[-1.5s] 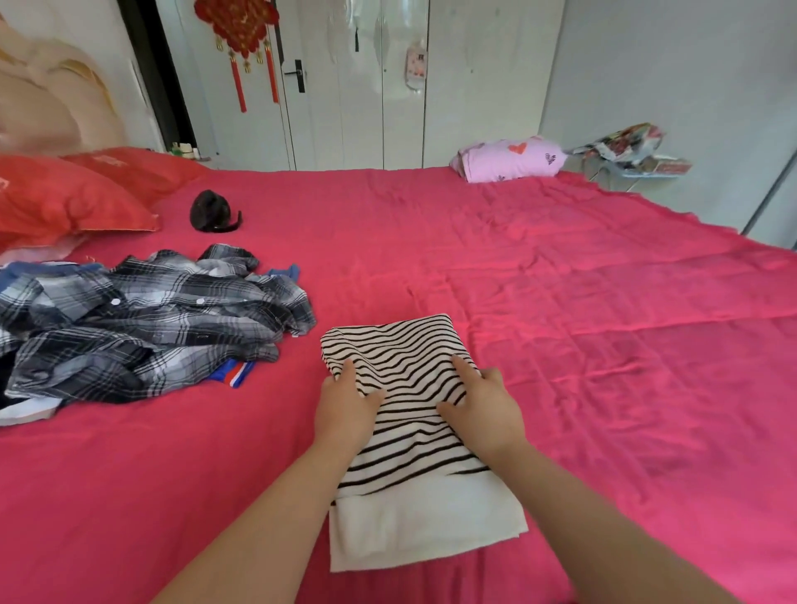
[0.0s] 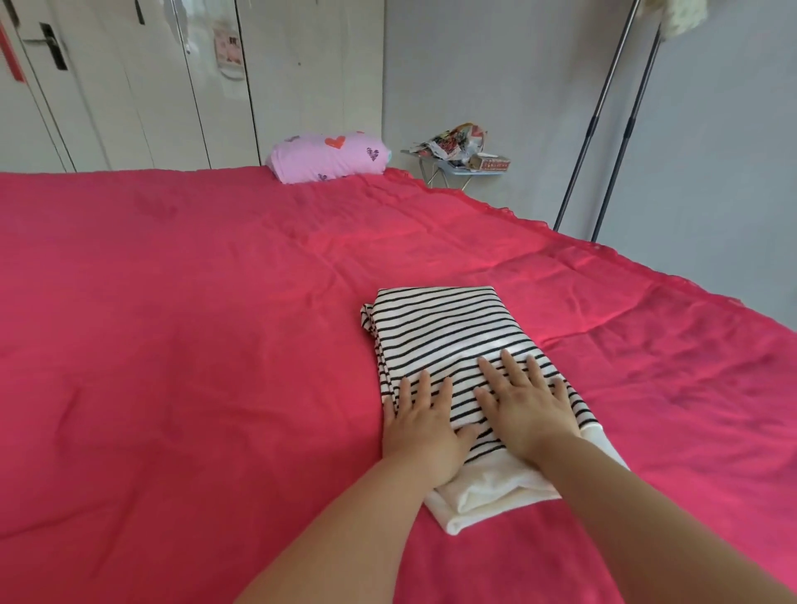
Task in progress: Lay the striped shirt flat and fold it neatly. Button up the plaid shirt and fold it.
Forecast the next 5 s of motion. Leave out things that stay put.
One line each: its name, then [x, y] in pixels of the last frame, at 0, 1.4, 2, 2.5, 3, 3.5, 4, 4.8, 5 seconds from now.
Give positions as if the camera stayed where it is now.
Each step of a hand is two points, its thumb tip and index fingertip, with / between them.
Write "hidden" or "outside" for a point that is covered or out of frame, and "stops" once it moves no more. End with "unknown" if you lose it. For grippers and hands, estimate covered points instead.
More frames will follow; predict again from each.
black and white striped shirt: [471, 392] hidden hidden [430, 391] stops
left hand: [474, 417]/[448, 368] outside unknown
right hand: [479, 384]/[482, 349] outside outside unknown

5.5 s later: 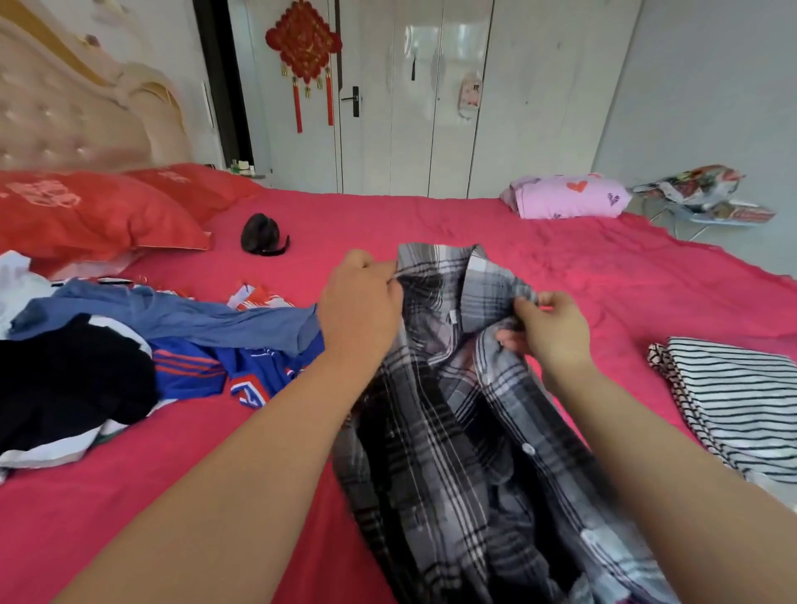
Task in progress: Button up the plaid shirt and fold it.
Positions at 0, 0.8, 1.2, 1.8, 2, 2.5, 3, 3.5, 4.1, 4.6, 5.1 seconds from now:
black and gray plaid shirt: [467, 430] [474, 514] [448, 432] [468, 455] [460, 481] [433, 467] [426, 515] [437, 529] [430, 562] [414, 565] [420, 539]
left hand: [383, 272]/[385, 270] [398, 488]/[335, 420] [355, 302]/[338, 291] [391, 453]/[399, 449] [313, 425]/[329, 419] [390, 559]/[385, 483] [315, 477]/[319, 435] [346, 472]/[346, 442] [284, 434]/[290, 456] [398, 533]/[394, 507] [347, 417]/[353, 430]
right hand: [517, 298]/[527, 303] outside/[474, 507] [480, 371]/[481, 375] [467, 484]/[465, 483] [363, 542]/[360, 526] [466, 548]/[465, 483] outside [570, 584]/[564, 528] [569, 537]/[581, 560] [495, 557]/[497, 548] [524, 452]/[508, 439]

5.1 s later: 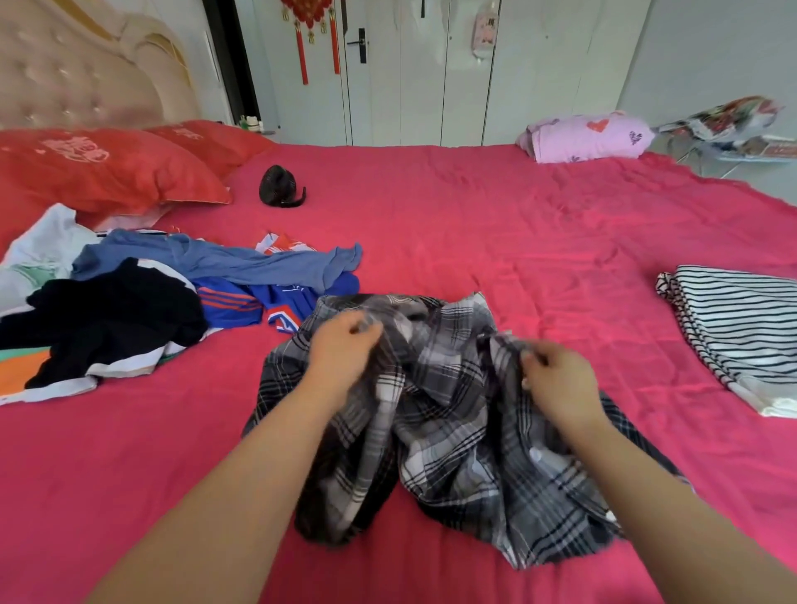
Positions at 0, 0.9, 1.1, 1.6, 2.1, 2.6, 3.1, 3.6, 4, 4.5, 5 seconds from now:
left hand: [377, 322]/[383, 332] [406, 418]/[400, 401] [431, 372]/[419, 378] [443, 354]/[428, 344] [440, 420]/[433, 419] [447, 368]/[451, 368] [452, 365]/[455, 359] [462, 371]/[466, 362] [465, 380]/[466, 362] [438, 363]/[441, 368] [452, 376]/[451, 372]
right hand: [531, 350]/[517, 342] [463, 424]/[464, 400] [462, 428]/[465, 417] [470, 424]/[476, 416] [452, 410]/[433, 395] [457, 386]/[455, 373] [464, 373]/[470, 360] [468, 376]/[469, 360] [466, 372]/[471, 364] [452, 384]/[453, 372] [456, 376]/[470, 362]

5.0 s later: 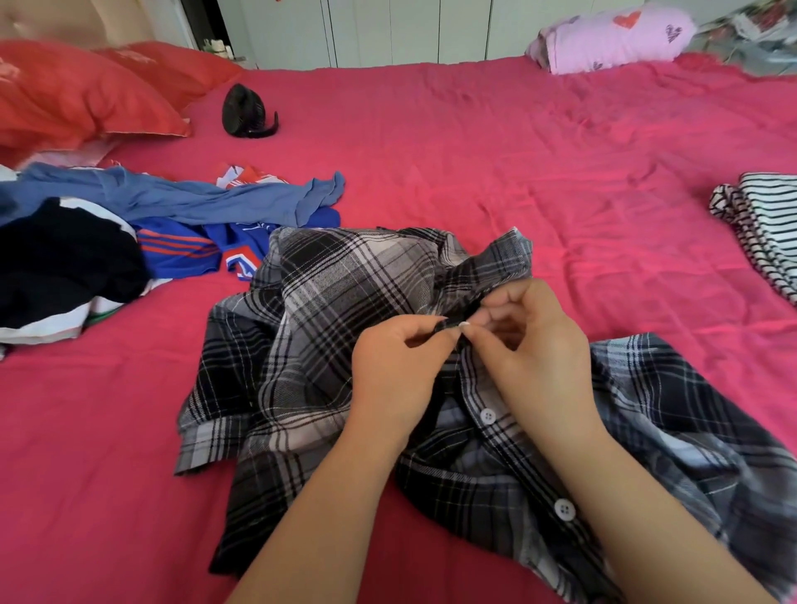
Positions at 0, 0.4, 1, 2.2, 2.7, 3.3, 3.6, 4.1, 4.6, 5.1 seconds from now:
black and gray plaid shirt: [446, 392] [449, 393] [448, 396] [448, 397] [452, 400] [454, 406] stops
left hand: [457, 325]/[456, 319] [445, 338]/[459, 326] [449, 316]/[464, 319] [447, 321]/[457, 325] [456, 418]/[444, 393] [451, 365]/[454, 362] [456, 361]/[460, 360] [468, 392]/[467, 362] [463, 396]/[473, 368] [480, 394]/[482, 354]
right hand: [462, 325]/[483, 303] [467, 328]/[479, 305] [460, 333]/[481, 306] [464, 331]/[478, 305] [476, 436]/[481, 429] [467, 390]/[474, 394] [459, 401]/[466, 404] [467, 400]/[471, 401] [468, 397]/[478, 388] [470, 386]/[484, 377]

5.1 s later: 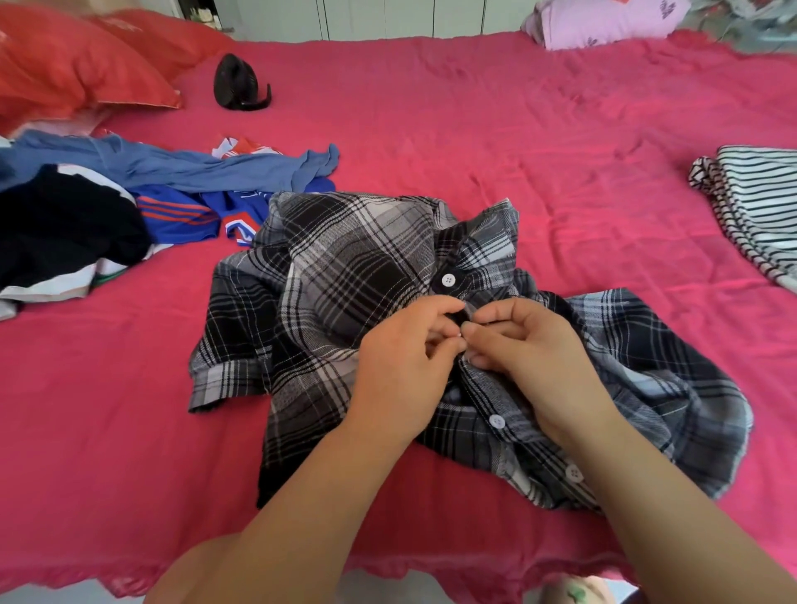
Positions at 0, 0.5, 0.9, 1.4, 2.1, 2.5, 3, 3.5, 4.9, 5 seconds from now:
left hand: [466, 333]/[468, 297] [459, 326]/[452, 300] [448, 333]/[444, 315] [430, 396]/[422, 379] [454, 349]/[461, 341] [447, 346]/[455, 343] [454, 347]/[454, 343] [465, 368]/[457, 346] [481, 447]/[441, 409] [458, 454]/[430, 402]
right hand: [457, 326]/[469, 318] [466, 338]/[477, 314] [462, 341]/[469, 315] [486, 421]/[479, 398] [467, 364]/[472, 350] [465, 366]/[476, 350] [466, 364]/[478, 352] [465, 369]/[477, 352] [510, 443]/[504, 425] [511, 447]/[505, 426]

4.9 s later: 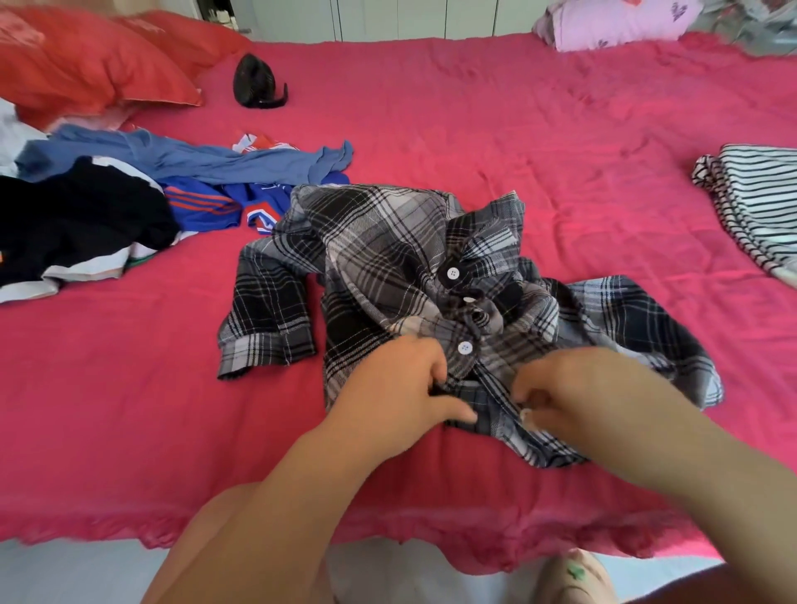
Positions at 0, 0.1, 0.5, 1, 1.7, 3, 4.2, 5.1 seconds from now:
black and gray plaid shirt: [448, 318] [449, 319] [447, 316] [443, 310] [444, 312] [443, 298] [458, 252] [428, 305]
left hand: [484, 410]/[449, 376] [463, 419]/[438, 373] [453, 342]/[444, 340] [451, 324]/[452, 326] [473, 352]/[471, 334] [437, 229]/[419, 250] [467, 143]/[458, 166] [454, 338]/[459, 323]
right hand: [511, 406]/[506, 392] [512, 412]/[507, 395] [488, 361]/[510, 359] [463, 348]/[465, 346] [469, 352]/[471, 336] [522, 264]/[531, 268] [623, 109]/[638, 128] [503, 363]/[506, 346]

